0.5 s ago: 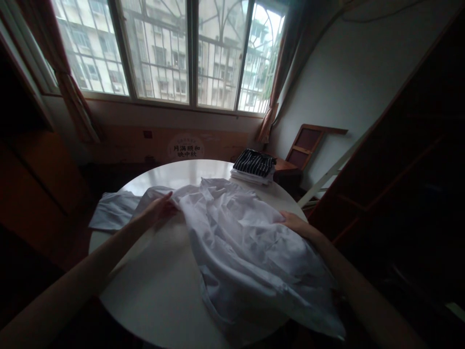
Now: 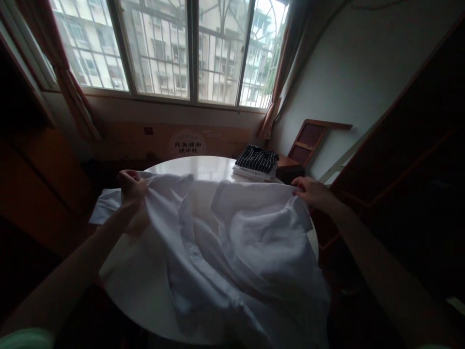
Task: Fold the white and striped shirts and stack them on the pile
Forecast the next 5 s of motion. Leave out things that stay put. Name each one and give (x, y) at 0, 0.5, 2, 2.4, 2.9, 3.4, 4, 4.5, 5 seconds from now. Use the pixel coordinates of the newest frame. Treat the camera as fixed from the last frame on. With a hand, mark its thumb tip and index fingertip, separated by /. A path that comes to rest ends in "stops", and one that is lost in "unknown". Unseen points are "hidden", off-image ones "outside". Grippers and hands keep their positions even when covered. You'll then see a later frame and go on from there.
white button-up shirt: (232, 252) (229, 255) (222, 265) (217, 259) (220, 262) (219, 265) (223, 264) stops
left hand: (141, 179)/(137, 173) (199, 209)/(203, 198) unknown
right hand: (289, 193)/(287, 187) (236, 220)/(233, 218) (252, 219)/(245, 218) (231, 194)/(236, 202) (231, 188)/(231, 186) (228, 193)/(230, 189) (223, 191)/(222, 193) (223, 194)/(220, 196) (224, 196)/(218, 195)

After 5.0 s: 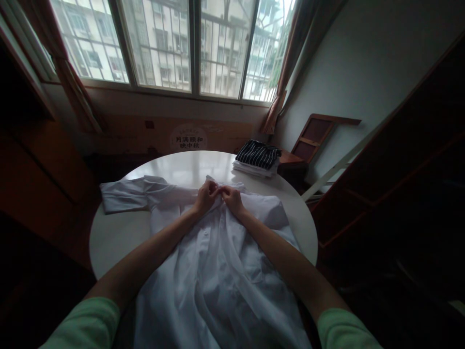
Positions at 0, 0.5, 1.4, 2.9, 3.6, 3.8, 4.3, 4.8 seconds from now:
right hand: (223, 192)/(216, 191) (228, 190)/(222, 186) (226, 185)/(227, 187) (221, 190)/(220, 190) stops

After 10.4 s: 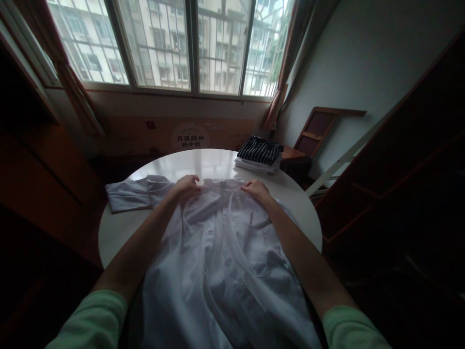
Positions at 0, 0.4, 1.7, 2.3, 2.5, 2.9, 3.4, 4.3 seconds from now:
white button-up shirt: (222, 256) (223, 246) (221, 244) (222, 242) (223, 242) (223, 241) stops
left hand: (200, 190)/(200, 185) (195, 178)/(197, 178) (212, 189)/(212, 190) (220, 195)/(219, 196) (220, 195)/(220, 196) (221, 195)/(220, 196) (222, 194)/(222, 195) (221, 192)/(220, 188)

